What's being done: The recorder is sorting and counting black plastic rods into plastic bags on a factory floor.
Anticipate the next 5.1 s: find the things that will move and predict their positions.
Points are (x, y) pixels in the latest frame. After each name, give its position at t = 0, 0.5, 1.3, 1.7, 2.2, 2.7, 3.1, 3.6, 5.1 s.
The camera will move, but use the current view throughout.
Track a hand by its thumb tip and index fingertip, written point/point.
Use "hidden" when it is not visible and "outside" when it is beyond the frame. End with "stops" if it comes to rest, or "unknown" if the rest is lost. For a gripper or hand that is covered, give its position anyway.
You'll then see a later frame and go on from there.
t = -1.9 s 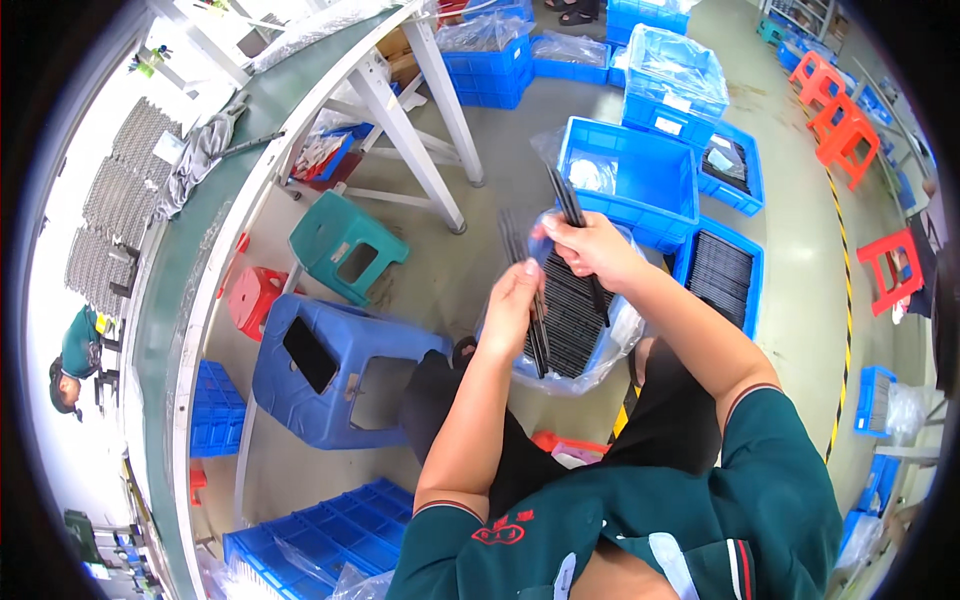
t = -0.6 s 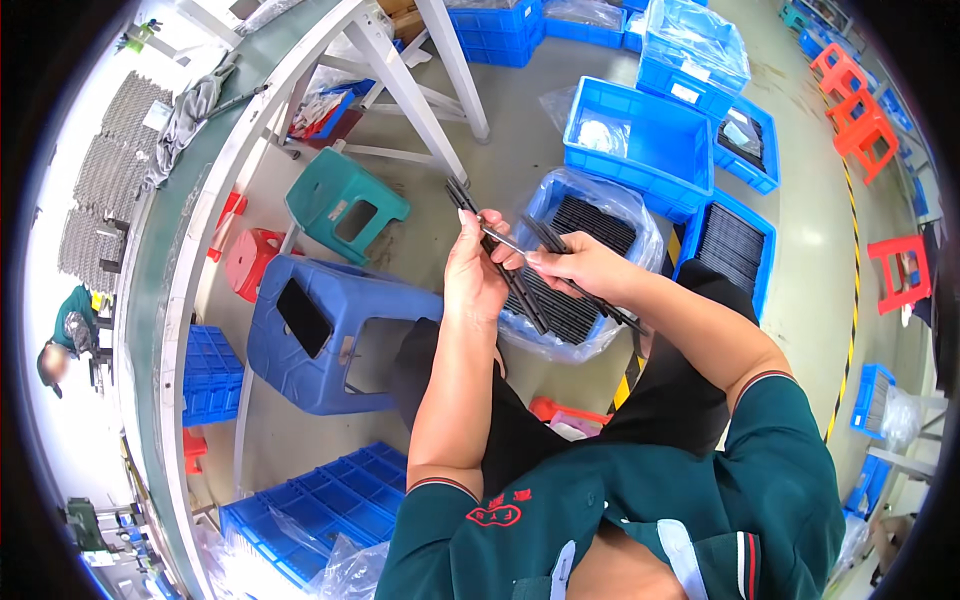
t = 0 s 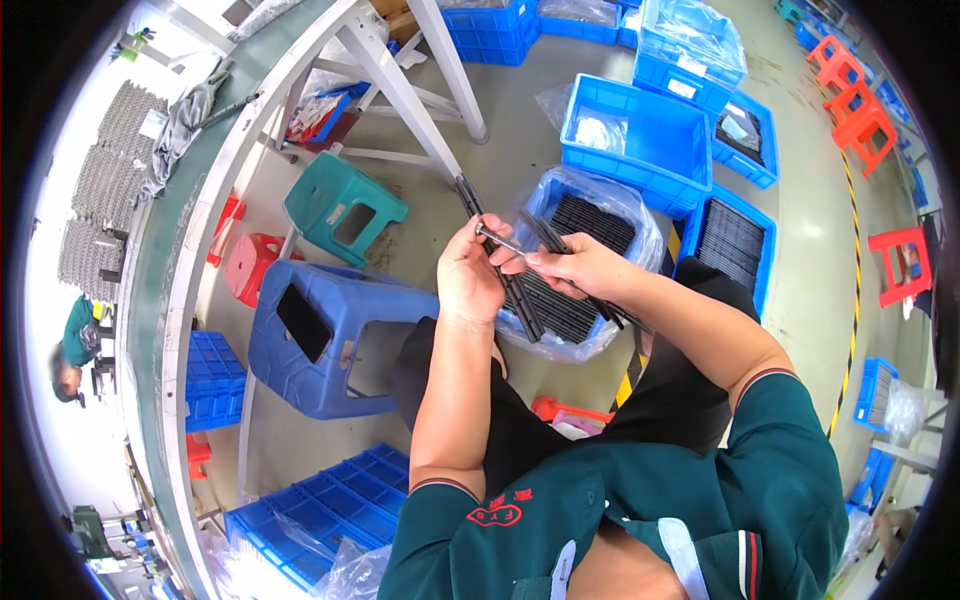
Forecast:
bunch of black rods: (499, 258) (501, 268) (475, 243) (486, 281) (494, 312) (526, 360) (491, 334) (487, 317) (499, 280)
bunch of black rods: (573, 270) (568, 277) (572, 266) (646, 268) (672, 266) (654, 320) (670, 238) (455, 8) (539, 225)
single black rod: (543, 265) (537, 269) (539, 261) (571, 265) (594, 280) (599, 329) (611, 221) (306, 37) hidden
left hand: (474, 219)/(488, 230) (477, 224)/(492, 235) (473, 210)/(487, 230) (506, 242)/(498, 265) (520, 272)/(527, 285) (549, 342)/(534, 364) (501, 300)/(506, 332) (509, 279)/(515, 303) (488, 227)/(509, 243)
right hand: (528, 259)/(548, 279) (528, 265)/(517, 277) (526, 258)/(545, 274) (610, 287)/(634, 279) (648, 294)/(660, 287) (655, 324)/(651, 306) (650, 242)/(661, 241) (405, 45)/(420, 48) (505, 253)/(513, 243)

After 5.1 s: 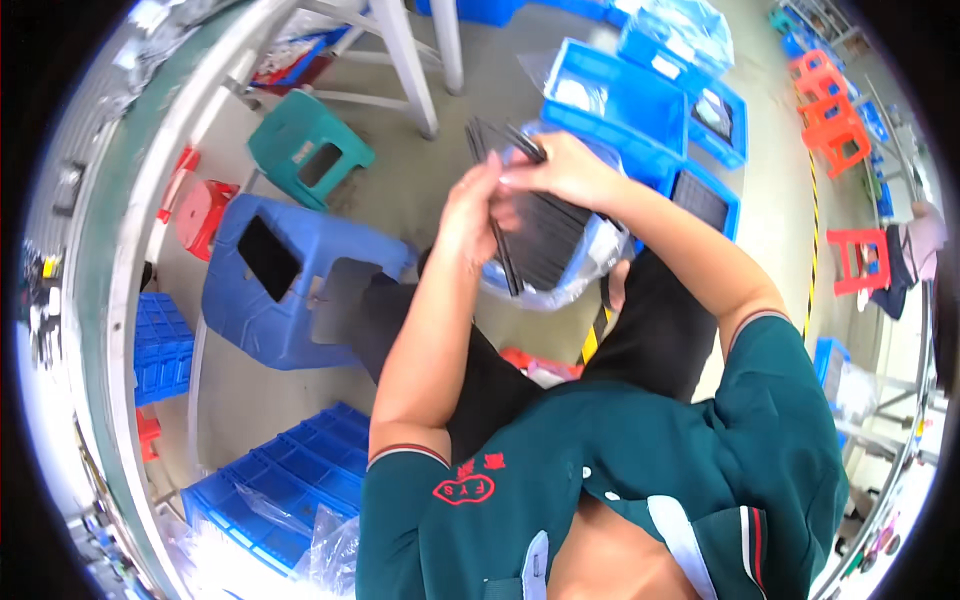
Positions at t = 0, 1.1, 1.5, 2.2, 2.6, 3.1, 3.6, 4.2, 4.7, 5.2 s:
bunch of black rods: (495, 210) (506, 204) (528, 209) (532, 226) (540, 223) (555, 203) hidden hidden hidden hidden
bunch of black rods: (543, 157) (684, 138) (716, 150) (717, 152) (711, 155) (714, 157) (709, 158) (699, 159) (699, 158) (681, 142)
small metal ring: hidden (644, 131) (675, 154) (681, 159) (675, 162) (677, 165) (671, 168) (662, 169) (663, 168) (645, 146)
left hand: (488, 155)/(507, 174) (516, 180)/(496, 169) (529, 195)/(505, 184) (536, 224)/(532, 224) (538, 232)/(542, 239) (556, 213)/(555, 211) (554, 206)/(557, 202) (571, 220)/(572, 218) (527, 180)/(514, 174) (538, 156)/(530, 153)
right hand: (508, 180)/(513, 174) (655, 131)/(653, 137) (679, 153)/(679, 152) (686, 161)/(685, 155) (678, 164)/(679, 159) (679, 167)/(679, 162) (678, 169)/(678, 163) (670, 171)/(670, 166) (668, 171)/(671, 164) (645, 144)/(644, 148)

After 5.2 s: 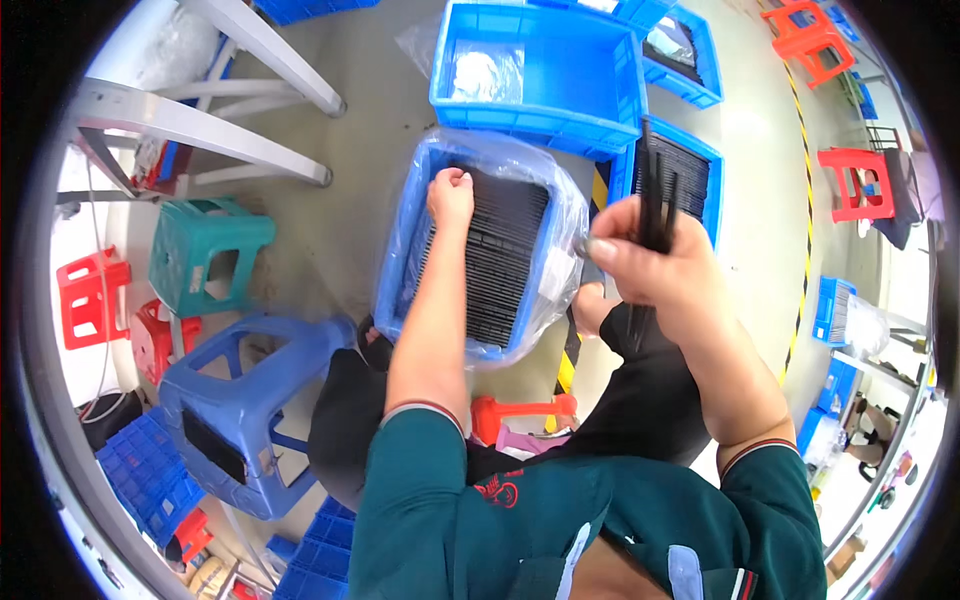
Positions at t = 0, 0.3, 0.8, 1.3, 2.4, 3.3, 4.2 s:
bunch of black rods: (653, 225) (621, 223) (491, 311) (486, 348) (486, 355) (507, 262) (495, 312)
small metal ring: (582, 247) (552, 213) (425, 265) (319, 317) (375, 312) hidden hidden
left hand: (453, 177)/(443, 174) (518, 171)/(535, 194) (388, 277)/(392, 287) (302, 312)/(321, 306) (381, 309)/(413, 304) (397, 297)/(430, 318) (464, 336)/(482, 346)
right hand: (581, 250)/(581, 246) (566, 220)/(568, 217) (423, 298)/(433, 283) (418, 352)/(422, 357) (408, 337)/(429, 357) (439, 222)/(434, 246) (411, 273)/(435, 283)

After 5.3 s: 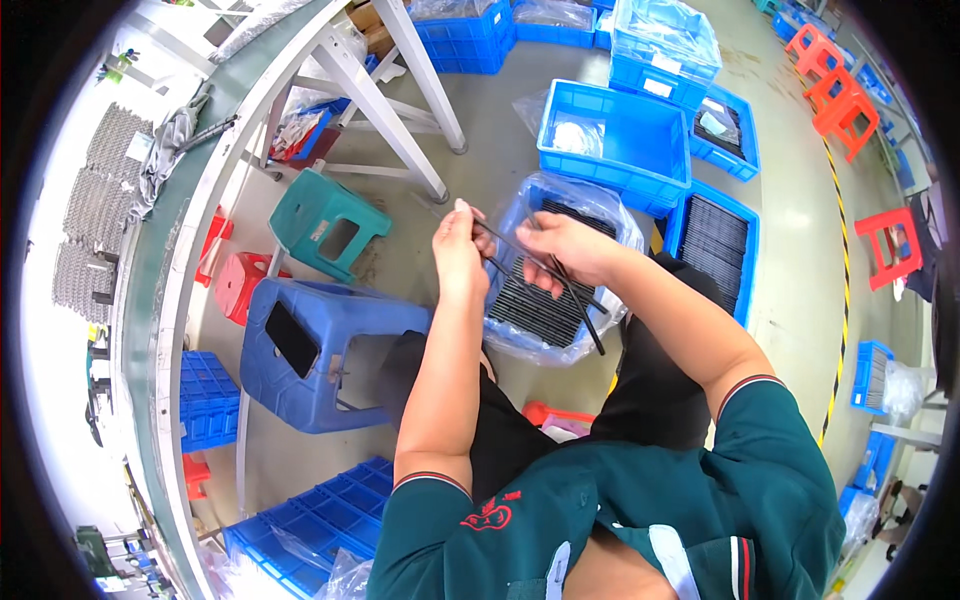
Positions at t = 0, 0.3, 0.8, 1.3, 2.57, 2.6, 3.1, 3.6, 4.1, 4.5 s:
bunch of black rods: (558, 276) (568, 272) (552, 260) (546, 281) (498, 249) (500, 250) (511, 254) (509, 251) (547, 276) (554, 287)
left hand: (461, 200)/(478, 217) (459, 195)/(478, 206) (505, 201)/(525, 220) (546, 226)/(552, 253) (467, 198)/(493, 210) (470, 198)/(497, 211) (500, 199)/(522, 218) (489, 202)/(509, 217) (560, 240)/(560, 266) (565, 229)/(559, 257)
right hand: (519, 233)/(522, 246) (527, 244)/(529, 255) (526, 221)/(527, 239) (534, 167)/(537, 183) (528, 240)/(513, 210) (527, 241)/(514, 207) (520, 224)/(512, 197) (517, 238)/(517, 254) (558, 144)/(561, 163) (603, 127)/(597, 144)

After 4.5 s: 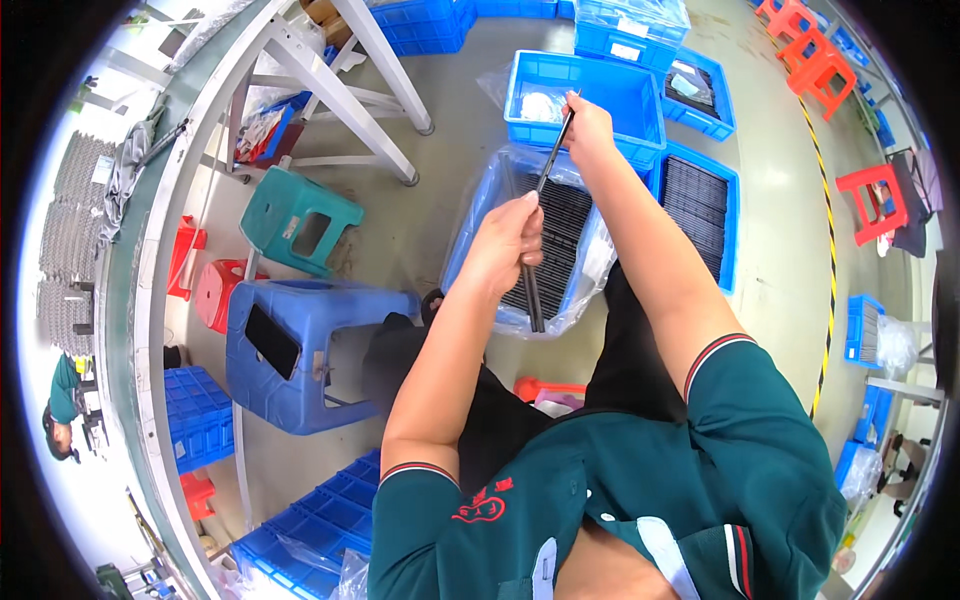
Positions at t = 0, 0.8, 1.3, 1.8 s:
bunch of black rods: (530, 258) (511, 249) (518, 246) (486, 186)
left hand: (535, 197)/(531, 226) (505, 194)/(516, 225) (502, 193)/(512, 223) (452, 173)/(470, 187)
right hand: (567, 92)/(562, 109) (596, 73)/(592, 88) (491, 176)/(490, 186) (464, 138)/(461, 149)

